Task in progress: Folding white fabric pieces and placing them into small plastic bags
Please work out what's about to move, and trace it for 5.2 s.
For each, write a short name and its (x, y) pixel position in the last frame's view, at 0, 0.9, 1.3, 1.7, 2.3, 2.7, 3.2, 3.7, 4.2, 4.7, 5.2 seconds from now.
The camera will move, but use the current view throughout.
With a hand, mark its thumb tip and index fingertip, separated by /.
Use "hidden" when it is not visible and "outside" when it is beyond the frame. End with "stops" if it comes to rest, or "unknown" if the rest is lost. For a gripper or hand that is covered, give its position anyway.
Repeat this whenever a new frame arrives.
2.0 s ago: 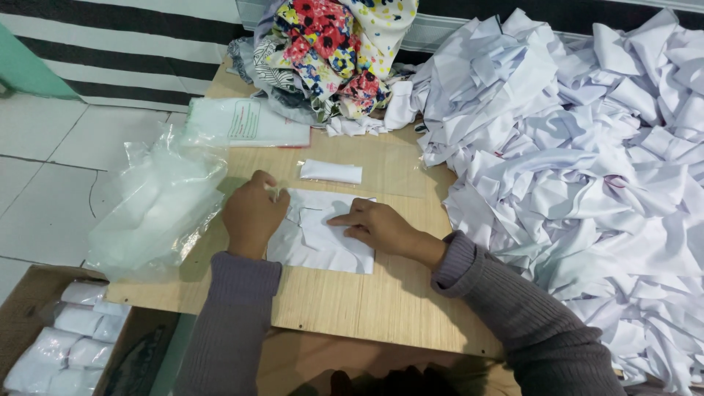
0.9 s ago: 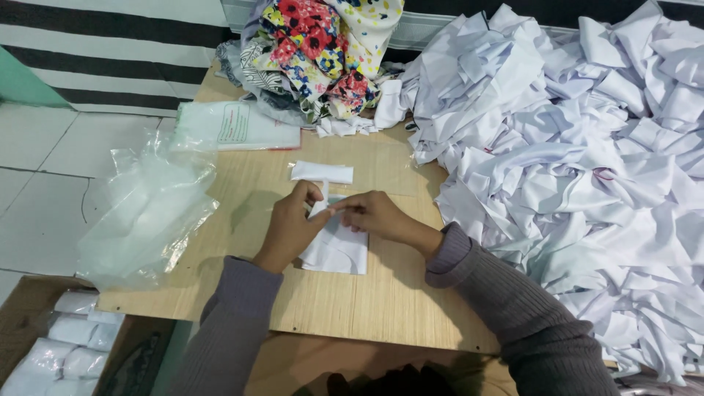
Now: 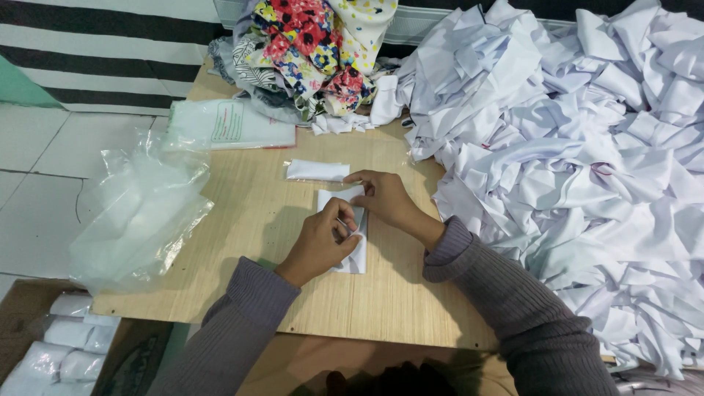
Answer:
white fabric piece: (343, 229) (344, 221) (344, 230) (344, 231) (344, 233) (344, 234) (343, 239) (341, 240) (341, 239) (340, 244) (337, 249)
left hand: (356, 240)/(350, 218) (364, 257)/(360, 252) (331, 208)/(315, 206) (335, 214)/(322, 206) (328, 211)/(317, 186) (324, 214)/(328, 195) (318, 211)/(323, 210) (326, 217)/(320, 216) (325, 226)/(324, 209) (317, 231)/(318, 220) (313, 229)/(320, 226)
right hand: (355, 201)/(348, 181) (360, 210)/(368, 198) (355, 209)/(363, 202) (353, 215)/(357, 195) (359, 210)/(356, 188) (362, 215)/(364, 199) (368, 215)/(360, 214) (361, 213)/(363, 220) (359, 228)/(365, 213) (361, 234)/(358, 224) (367, 244)/(358, 243)

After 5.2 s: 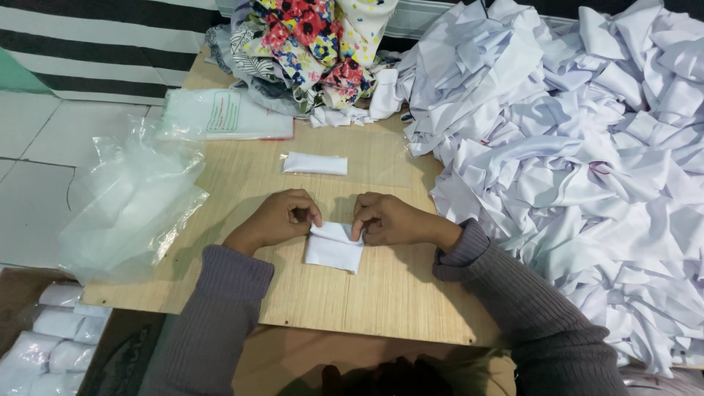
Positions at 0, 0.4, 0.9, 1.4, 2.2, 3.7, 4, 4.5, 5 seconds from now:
white fabric piece: (334, 246) (335, 248) (334, 248) (341, 231) (343, 238) (404, 136) (413, 135) (403, 146) (394, 175)
small clear plastic bag with folded white fabric: (328, 163) (328, 163) (328, 163) (328, 163) (328, 163) (343, 161) (345, 167) (334, 170) (328, 169)
left hand: (310, 226)/(317, 222) (319, 233)/(316, 230) (321, 240)/(321, 226) (324, 236)/(321, 221) (332, 251)/(328, 231) (354, 173)/(357, 156) (340, 167)/(335, 170) (388, 198)/(377, 195) (366, 178)/(366, 177)
right hand: (364, 242)/(356, 240) (354, 235)/(356, 241) (353, 244)/(356, 231) (360, 228)/(359, 215) (356, 239)/(359, 224) (412, 139)/(404, 136) (422, 137)/(414, 132) (411, 147)/(404, 145) (403, 173)/(396, 173)

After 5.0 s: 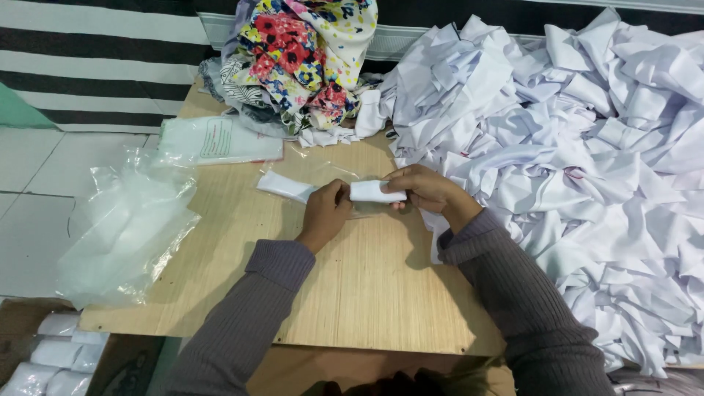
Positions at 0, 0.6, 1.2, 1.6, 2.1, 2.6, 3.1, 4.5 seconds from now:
white fabric piece: (376, 192) (379, 191) (361, 185) (353, 198) (350, 206) (334, 211) (318, 212) (307, 236)
small clear plastic bag with folded white fabric: (312, 189) (312, 192) (312, 198) (311, 224) (311, 230) (311, 231) (310, 230) (320, 242)
left hand: (349, 196)/(350, 195) (368, 199)/(364, 196) (376, 215)/(377, 210) (386, 221)/(385, 221) (390, 221)/(390, 225) (390, 220)/(389, 227) (386, 218)/(386, 222) (335, 219)/(324, 214)
right hand: (384, 190)/(378, 190) (379, 191)/(380, 186) (378, 185)/(374, 178) (367, 199)/(355, 184) (369, 205)/(357, 194) (365, 205)/(365, 204) (372, 192)/(366, 199) (357, 198)/(350, 222)

